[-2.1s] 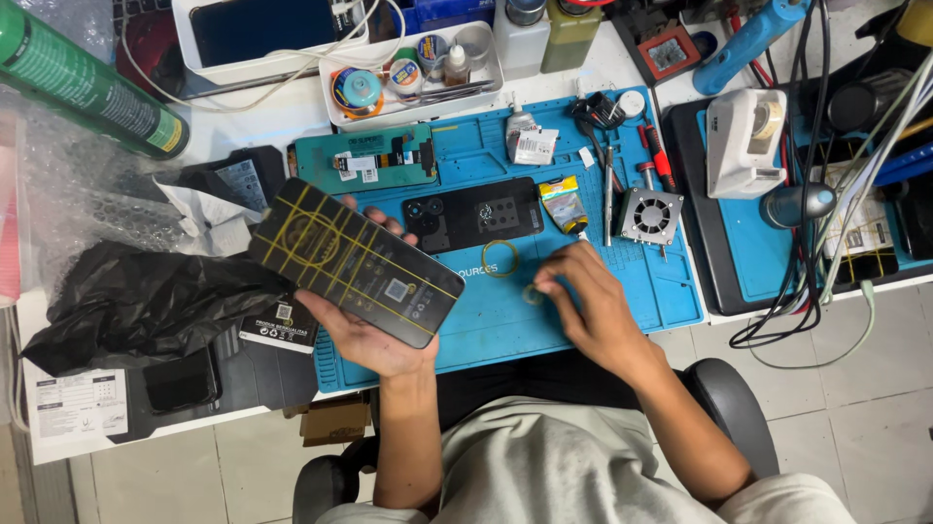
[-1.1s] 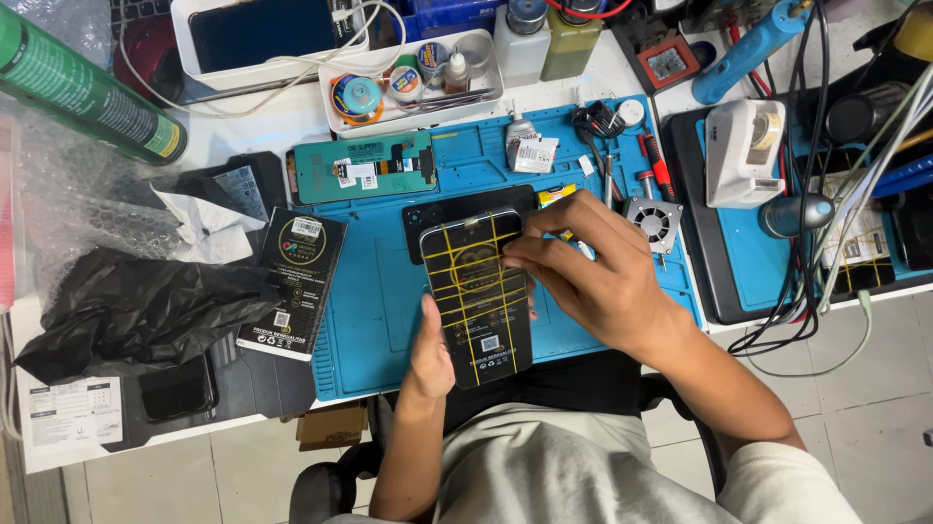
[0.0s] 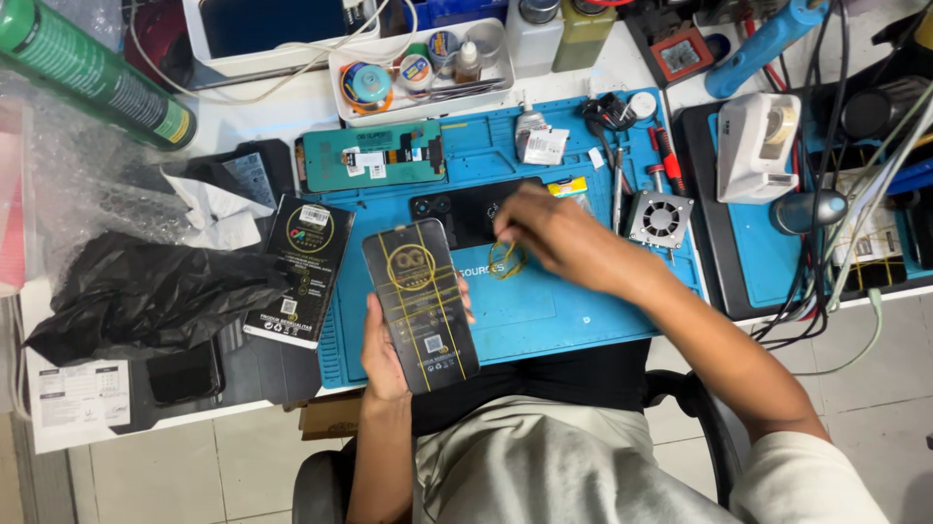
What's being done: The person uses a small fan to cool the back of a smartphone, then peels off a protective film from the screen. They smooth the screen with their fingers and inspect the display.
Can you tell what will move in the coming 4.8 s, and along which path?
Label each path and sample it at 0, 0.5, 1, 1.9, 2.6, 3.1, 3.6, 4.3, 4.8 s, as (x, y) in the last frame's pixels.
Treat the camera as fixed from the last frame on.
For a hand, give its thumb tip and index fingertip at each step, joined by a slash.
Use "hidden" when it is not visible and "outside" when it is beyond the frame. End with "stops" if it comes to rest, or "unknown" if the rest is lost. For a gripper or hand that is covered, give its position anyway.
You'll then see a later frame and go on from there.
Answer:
smartphone: (420, 306) (443, 299) (463, 301) (511, 338) (498, 356) (444, 338) (410, 307) (477, 308) (497, 325)
printed protective screen film: (420, 306) (443, 299) (463, 301) (511, 338) (498, 356) (444, 338) (410, 307) (477, 308) (497, 325)
yellow rubber band: hidden (447, 298) (466, 294) (526, 300) (517, 305) (542, 211) (508, 266) hidden hidden
yellow rubber band: hidden hidden hidden hidden hidden (447, 318) (406, 288) (473, 289) (507, 292)
yellow rubber band: hidden hidden hidden hidden hidden hidden (430, 301) (499, 304) (520, 320)
yellow rubber band: hidden hidden hidden hidden hidden hidden (395, 313) (463, 313) (481, 332)
left hand: (365, 294)/(440, 270) (391, 291)/(447, 272) (415, 296)/(464, 278) (471, 320)/(538, 316) (459, 331)/(523, 338) (388, 315)/(470, 310) (343, 300)/(435, 273) (424, 303)/(496, 292) (446, 322)/(519, 294)
right hand: (511, 238)/(505, 230) (494, 310)/(496, 291) (509, 307)/(500, 289) (556, 253)/(560, 249) (546, 271)/(540, 266) (577, 239)/(564, 233) (516, 268)/(517, 264) (505, 291)/(507, 277) (567, 245)/(560, 242)

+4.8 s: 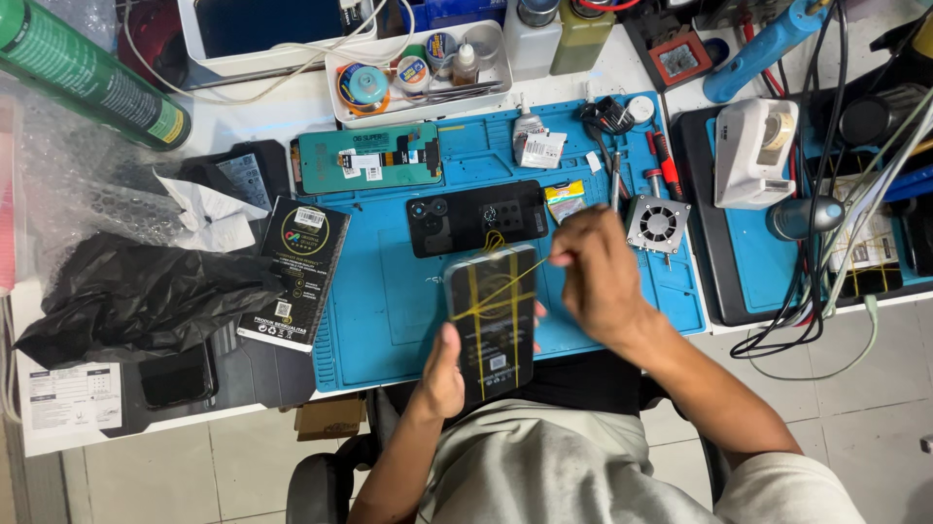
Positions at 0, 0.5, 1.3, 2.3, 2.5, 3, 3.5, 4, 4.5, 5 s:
smartphone: (493, 325) (482, 360) (419, 269) (464, 304) (464, 311) (422, 285) (403, 264) (417, 268) (527, 286) (416, 306)
printed protective screen film: (493, 325) (482, 360) (419, 269) (464, 304) (464, 311) (422, 285) (403, 264) (417, 268) (417, 289) (416, 306)
yellow rubber band: (503, 291) (551, 219) hidden hidden hidden hidden hidden hidden hidden hidden
yellow rubber band: (516, 320) (502, 360) (454, 277) (537, 235) (524, 221) (503, 238) hidden hidden hidden hidden
yellow rubber band: (477, 332) (470, 359) (413, 289) (452, 319) (451, 323) (406, 302) (400, 289) (418, 293) (506, 270) (505, 249)
left hand: (442, 322)/(515, 293) (465, 336)/(516, 349) (366, 276)/(431, 226) (413, 323)/(475, 261) (413, 312)/(471, 263) (366, 294)/(424, 230) (360, 315)/(390, 203) (392, 309)/(410, 223) (483, 317)/(540, 275) (359, 309)/(421, 248)
right hand: (564, 244)/(556, 241) (560, 239)/(557, 232) (495, 319)/(501, 302) (555, 245)/(556, 237) (546, 233)/(547, 230) (517, 220)/(514, 214) (470, 319)/(475, 303) (493, 325)/(492, 313) (523, 297)/(524, 289) (517, 232)/(520, 229)

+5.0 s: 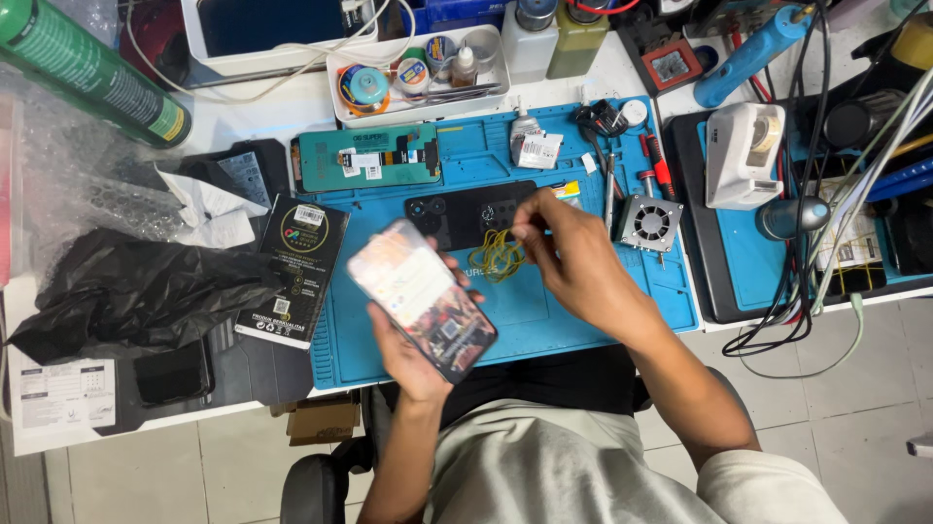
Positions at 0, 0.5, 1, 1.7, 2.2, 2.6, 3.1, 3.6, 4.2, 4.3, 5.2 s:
smartphone: (421, 301) (392, 293) (420, 315) (470, 342) (530, 345) (544, 315) (549, 331) (522, 319) (509, 299) (504, 299) (502, 292)
printed protective screen film: (421, 301) (392, 293) (420, 315) (470, 342) (530, 345) (544, 315) (549, 331) (522, 319) (509, 299) (504, 299) (502, 292)
left hand: (366, 302)/(427, 245) (329, 299)/(399, 233) (359, 312)/(436, 252) (401, 332)/(496, 283) (485, 394)/(480, 257) (558, 386)/(467, 231) (546, 394)/(475, 263) (519, 363)/(442, 279) (510, 344)/(423, 261) (508, 341)/(418, 261) (437, 254)/(540, 215)
right hand: (523, 228)/(525, 225) (530, 356)/(528, 354) (516, 495)/(507, 496) (548, 431)/(531, 407) (533, 429)/(598, 320) (559, 387)/(644, 296) (610, 385)/(696, 292) (593, 355)/(634, 262) (584, 338)/(619, 238) (582, 336)/(614, 234) (603, 223)/(604, 188)

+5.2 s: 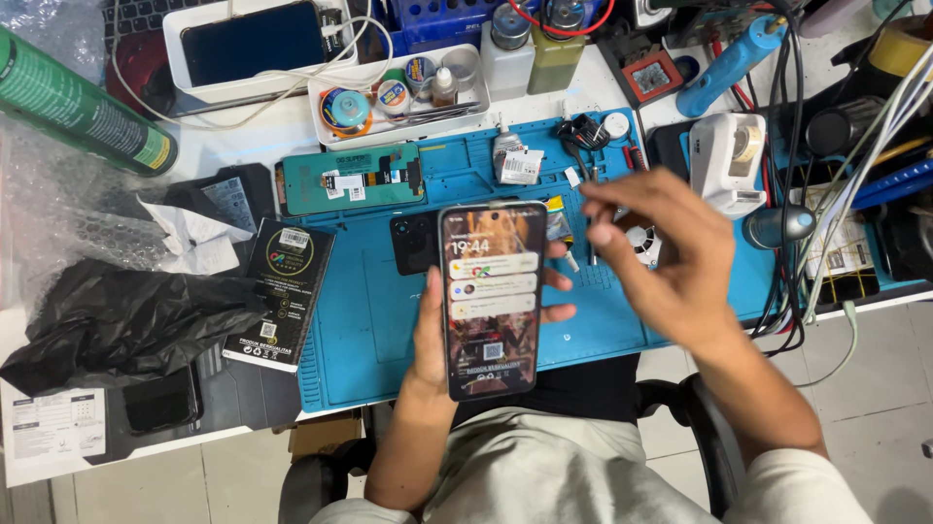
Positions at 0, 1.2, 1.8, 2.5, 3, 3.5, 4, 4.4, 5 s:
smartphone: (493, 301) (517, 305) (518, 307) (525, 310) (526, 309) (515, 300) (502, 279) (521, 298) (514, 304)
printed protective screen film: (493, 301) (517, 305) (518, 307) (525, 310) (526, 309) (515, 300) (502, 279) (521, 298) (514, 304)
left hand: (425, 266)/(529, 223) (456, 257)/(562, 258) (457, 265)/(561, 262) (467, 269)/(568, 262) (468, 267)/(569, 262) (452, 262)/(552, 249) (441, 261)/(520, 239) (464, 275)/(519, 207) (435, 248)/(513, 206)
right hand: (591, 229)/(590, 194) (568, 201)/(556, 191) (556, 209)/(538, 197) (550, 214)/(531, 203) (550, 213)/(532, 204) (577, 209)/(555, 186) (575, 274)/(483, 297) (580, 287)/(473, 327) (575, 292)/(466, 341)

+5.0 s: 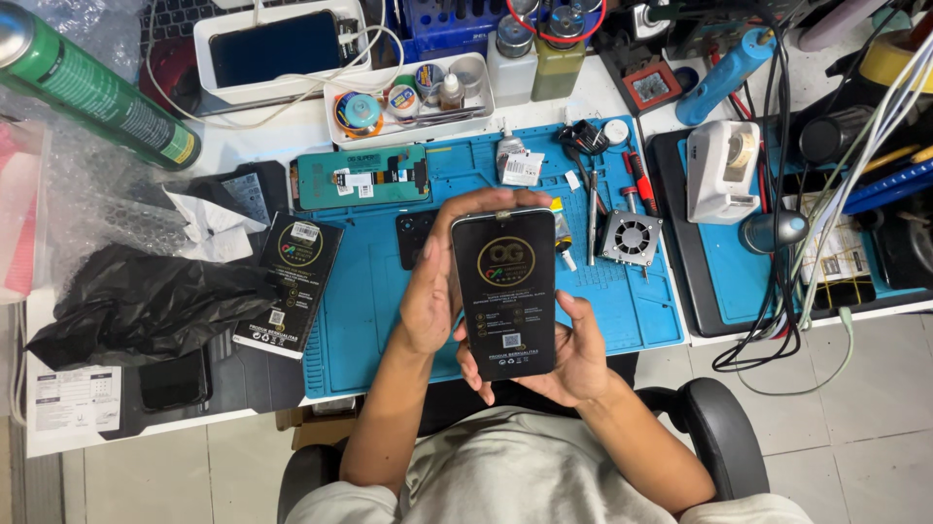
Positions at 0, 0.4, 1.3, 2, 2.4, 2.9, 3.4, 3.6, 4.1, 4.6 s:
left hand: (430, 235)/(506, 198) (431, 242)/(512, 216) (462, 223)/(491, 195) (475, 217)/(481, 212) (488, 216)/(485, 213) (484, 217)/(481, 213) (491, 213)/(483, 205) (491, 216)/(484, 208) (488, 219)/(478, 216) (493, 227)/(476, 218)

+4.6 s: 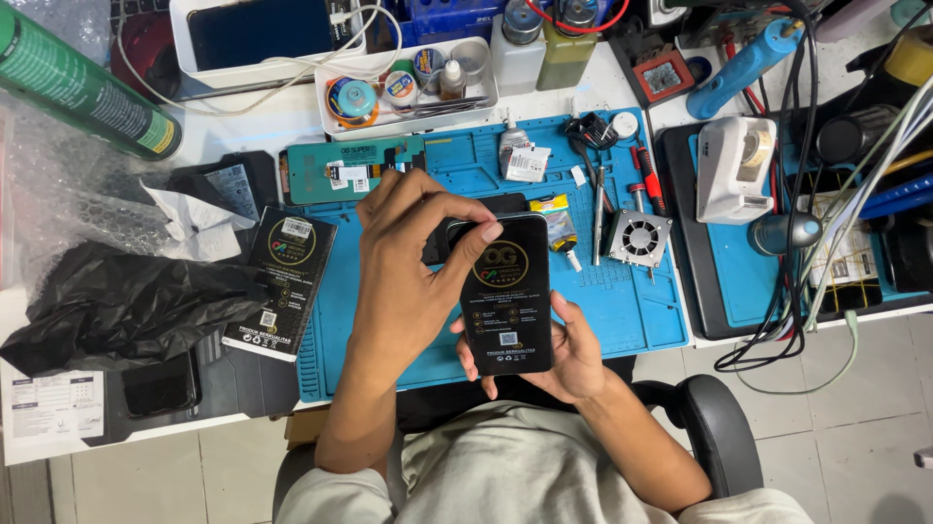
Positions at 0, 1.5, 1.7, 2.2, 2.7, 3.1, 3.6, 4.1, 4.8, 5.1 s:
smartphone: (504, 294) (505, 298) (503, 298) (504, 297) (503, 296) (504, 294) (503, 292) (505, 289) (510, 280) (513, 272)
left hand: (501, 231)/(483, 222) (497, 230)/(481, 224) (496, 229)/(480, 222) (497, 230)/(478, 224) (496, 225)/(481, 221) (491, 224)/(482, 223) (492, 228)/(483, 223) (495, 242)/(487, 240) (513, 272)/(498, 265) (516, 286)/(498, 281)
right hand: (560, 289)/(461, 324) (560, 290)/(469, 308) (560, 289)/(465, 317) (559, 289)/(463, 324) (560, 289)/(463, 323) (559, 287)/(464, 319) (558, 285)/(468, 314) (561, 285)/(471, 306) (567, 276)/(482, 298) (571, 271)/(486, 289)

